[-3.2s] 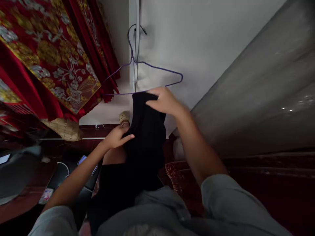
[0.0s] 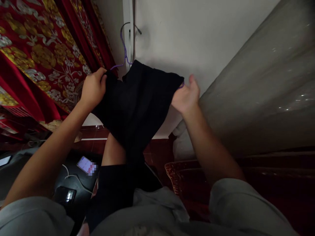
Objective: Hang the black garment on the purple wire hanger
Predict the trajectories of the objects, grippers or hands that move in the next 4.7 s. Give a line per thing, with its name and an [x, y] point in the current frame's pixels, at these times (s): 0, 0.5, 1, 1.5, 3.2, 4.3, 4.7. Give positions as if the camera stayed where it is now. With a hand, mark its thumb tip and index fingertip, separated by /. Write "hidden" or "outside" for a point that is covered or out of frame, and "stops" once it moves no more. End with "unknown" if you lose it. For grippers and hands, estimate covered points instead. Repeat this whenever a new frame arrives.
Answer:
black garment: [138, 105] [137, 100] [118, 157] [136, 112] [124, 124] [136, 117] [137, 117]
purple wire hanger: [127, 62] [98, 61] [107, 104] [154, 47] [141, 63] stops
left hand: [108, 75]/[108, 77] [92, 82]/[92, 79] [133, 100]/[118, 102] [79, 90]/[93, 95] [106, 150]/[104, 153] [143, 136]/[141, 128] [141, 135]/[142, 130]
right hand: [189, 70]/[172, 80] [190, 63]/[188, 79] [132, 116]/[136, 92] [166, 88]/[182, 71] [136, 126]/[140, 123] [141, 134]/[143, 133] [143, 133]/[142, 136]

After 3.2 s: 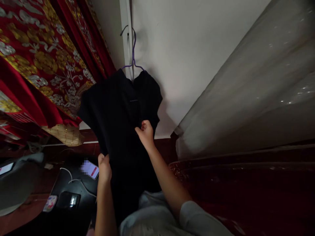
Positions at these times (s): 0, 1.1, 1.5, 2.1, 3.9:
black garment: [125, 125] [137, 117] [139, 117] [140, 110] [154, 126]
left hand: [108, 152]/[106, 155] [146, 136]/[143, 128] [143, 135]/[144, 130] [153, 124]/[153, 124] [139, 103]/[142, 93]
right hand: [137, 126]/[141, 124] [143, 134]/[145, 133] [145, 133]/[144, 136] [149, 133]/[148, 134] [221, 113]/[212, 120]

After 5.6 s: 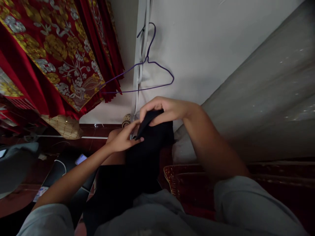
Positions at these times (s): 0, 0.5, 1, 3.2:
black garment: [150, 144] [136, 132] [140, 126] [162, 98]
purple wire hanger: [146, 67] [146, 67] [146, 67] [180, 30]
left hand: [144, 139]/[142, 131] [119, 127]/[116, 132] [97, 108]/[107, 108] [155, 73]/[159, 62]
right hand: [148, 126]/[143, 124] [141, 94]/[137, 91] [168, 94]/[173, 101] [229, 71]/[217, 83]

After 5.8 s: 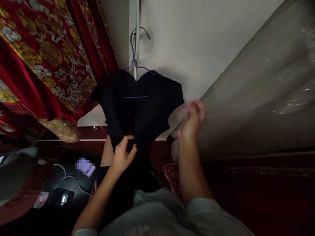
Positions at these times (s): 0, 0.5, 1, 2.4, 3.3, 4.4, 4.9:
black garment: [138, 118] [140, 118] [138, 116] [151, 115] [145, 149] [141, 120] [145, 108]
purple wire hanger: [134, 66] [134, 66] [134, 66] [134, 66] [134, 66] [141, 67] [133, 63]
left hand: [135, 144]/[134, 138] [135, 144]/[134, 142] [140, 146]/[142, 146] [107, 122]/[111, 126] [136, 122]/[142, 120] [113, 91]/[120, 83] [106, 83]/[109, 76]
right hand: [187, 106]/[190, 102] [135, 140]/[137, 142] [141, 121]/[141, 126] [148, 128]/[149, 133] [139, 126]/[135, 125] [167, 91]/[170, 84] unknown

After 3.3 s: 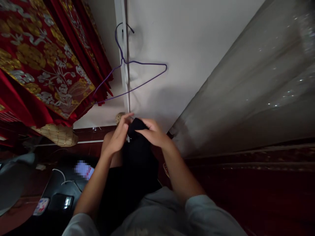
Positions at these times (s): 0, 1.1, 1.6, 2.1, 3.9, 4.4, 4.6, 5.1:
black garment: [139, 151] [135, 121] [139, 108] [138, 109] [133, 118] [130, 126] [133, 126] [127, 124]
purple wire hanger: [125, 67] [130, 66] [124, 62] [126, 63] [155, 45] [129, 58] [129, 63] [129, 63]
left hand: [128, 124]/[136, 121] [104, 92]/[110, 84] [97, 85]/[99, 78] [102, 87]/[100, 87] [84, 117]/[102, 117] [111, 136]/[111, 134] [109, 141]/[109, 138] [107, 148]/[96, 146]
right hand: [132, 128]/[128, 127] [159, 89]/[162, 83] unknown

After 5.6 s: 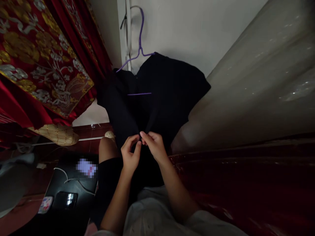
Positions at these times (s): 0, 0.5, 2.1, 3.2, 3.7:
black garment: [145, 115] [139, 116] [130, 129] [147, 140] [138, 129]
left hand: [141, 142]/[140, 137] [146, 145]/[147, 147] [78, 107]/[81, 110] [137, 124]/[131, 130] [112, 128]/[108, 132]
right hand: [140, 132]/[143, 142] [148, 140]/[147, 145] [136, 130]/[140, 135] [159, 95]/[161, 96] [146, 90]/[154, 96]

